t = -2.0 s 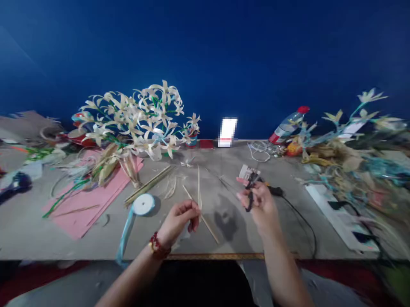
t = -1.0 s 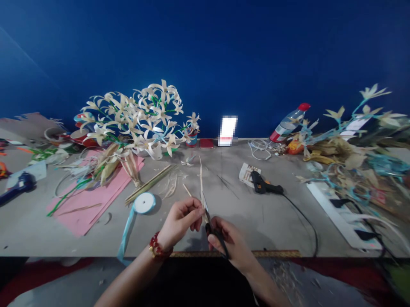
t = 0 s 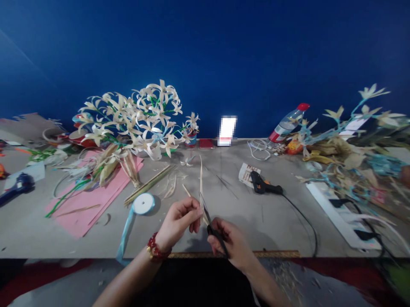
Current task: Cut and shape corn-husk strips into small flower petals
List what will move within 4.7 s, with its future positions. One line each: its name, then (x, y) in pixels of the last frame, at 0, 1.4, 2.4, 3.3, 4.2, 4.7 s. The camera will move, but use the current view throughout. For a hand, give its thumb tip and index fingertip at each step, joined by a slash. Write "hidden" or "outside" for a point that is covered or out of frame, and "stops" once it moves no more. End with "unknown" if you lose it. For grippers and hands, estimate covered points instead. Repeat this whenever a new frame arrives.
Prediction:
black-handled scissors: (209, 224) (212, 224) (215, 221) (231, 195) (228, 199) (217, 226)
pale corn-husk strip: (201, 186) (201, 189) (201, 209) (208, 210) (207, 211) (204, 208)
left hand: (203, 209)/(198, 217) (201, 208)/(197, 217) (202, 213)/(198, 218) (205, 210)/(204, 205) (204, 206)/(203, 209) (204, 205)/(202, 210)
right hand: (205, 236)/(215, 236) (209, 232)/(219, 235) (211, 226)/(220, 231) (211, 202)/(215, 200) (210, 212)/(214, 208) (213, 241)/(223, 236)

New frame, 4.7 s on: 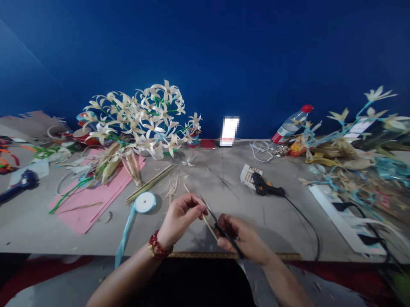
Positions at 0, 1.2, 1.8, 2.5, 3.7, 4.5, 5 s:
black-handled scissors: (218, 226) (220, 225) (220, 225) (217, 229) (217, 229) (214, 204) (212, 212)
pale corn-husk strip: (206, 208) (205, 207) (204, 203) (203, 208) (202, 212) (201, 213) (202, 221)
left hand: (206, 205)/(203, 210) (208, 205)/(202, 211) (205, 203)/(203, 210) (205, 209)/(201, 218) (206, 212)/(203, 222) (205, 213)/(201, 222) (204, 222)/(203, 230)
right hand: (214, 241)/(225, 237) (213, 238)/(230, 234) (212, 239)/(230, 233) (211, 242)/(226, 236) (211, 241)/(227, 235) (219, 216)/(222, 206) (206, 217)/(204, 220)

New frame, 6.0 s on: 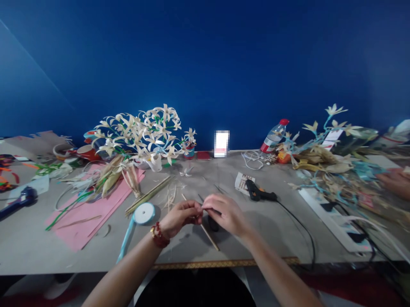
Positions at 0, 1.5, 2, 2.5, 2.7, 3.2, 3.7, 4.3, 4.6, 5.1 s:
wooden stick: (201, 223) (194, 196) (195, 201) (203, 188) (195, 201) (217, 186) (199, 207) (195, 198) (198, 207) (217, 196)
pale corn-husk strip: (202, 210) (194, 200) (198, 203) (197, 198) (197, 202) (195, 196) (198, 205) (196, 199) (197, 204) (195, 197)
left hand: (203, 209)/(201, 214) (196, 198)/(194, 202) (197, 203)/(197, 207) (195, 198)/(193, 203) (196, 202)/(195, 207) (193, 199)/(191, 203) (197, 204)/(197, 207) (194, 200)/(193, 203) (196, 204)/(197, 206) (192, 199)/(191, 203)
right hand: (207, 208)/(202, 210) (195, 199)/(201, 206) (197, 199)/(201, 213) (206, 191)/(207, 204) (197, 201)/(203, 214) (215, 190)/(218, 207) (197, 202)/(204, 222) (199, 200)/(199, 208) (198, 202)/(206, 216) (216, 194)/(221, 213)

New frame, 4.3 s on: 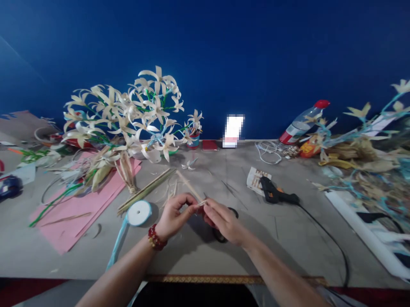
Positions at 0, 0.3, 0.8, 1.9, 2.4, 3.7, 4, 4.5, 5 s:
wooden stick: (201, 200) (204, 211) (229, 201) (204, 209) (232, 189) (219, 192) (217, 192) (212, 199) (202, 201)
pale corn-husk strip: (201, 204) (202, 209) (200, 201) (203, 208) (203, 204) (205, 206) (207, 206) (205, 215) (203, 204)
left hand: (200, 204)/(198, 208) (201, 210)/(202, 212) (197, 204)/(196, 207) (200, 208)/(199, 211) (200, 206)/(197, 210) (203, 207)/(202, 209) (201, 209)/(204, 203) (206, 214)/(202, 215) (199, 203)/(198, 205)
right hand: (206, 206)/(204, 215) (204, 208)/(214, 225) (230, 203)/(235, 227) (202, 209)/(213, 224) (231, 195)/(230, 215) (204, 209)/(208, 207) (206, 213)/(212, 210) (205, 218)/(209, 214) (202, 208)/(210, 220)

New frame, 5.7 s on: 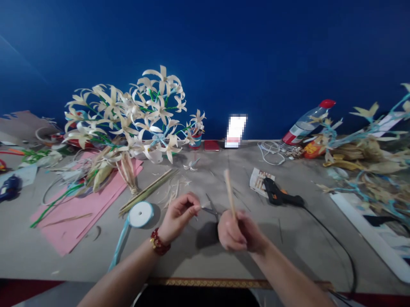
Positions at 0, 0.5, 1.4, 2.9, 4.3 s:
wooden stick: (233, 209) (208, 215) (224, 223) (231, 210) (231, 210)
right hand: (229, 205)/(239, 234) (206, 209)/(215, 237) (228, 217)/(240, 250) (209, 206)/(203, 196) (213, 204)/(212, 210)

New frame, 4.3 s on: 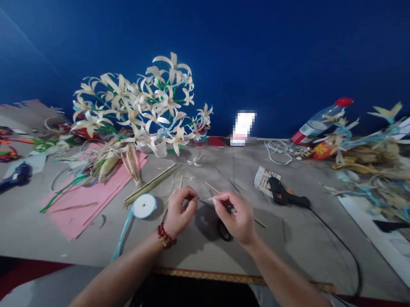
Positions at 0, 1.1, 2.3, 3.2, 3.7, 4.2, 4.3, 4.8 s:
left hand: (197, 200)/(200, 202) (196, 199)/(199, 204) (201, 202)/(203, 207) (199, 204)/(201, 209) stops
right hand: (216, 199)/(215, 204) (215, 201)/(214, 205) (210, 202)/(209, 204) (213, 202)/(210, 196) (213, 202)/(210, 199) (214, 200)/(211, 197) (208, 205)/(206, 201) (209, 203)/(207, 200)

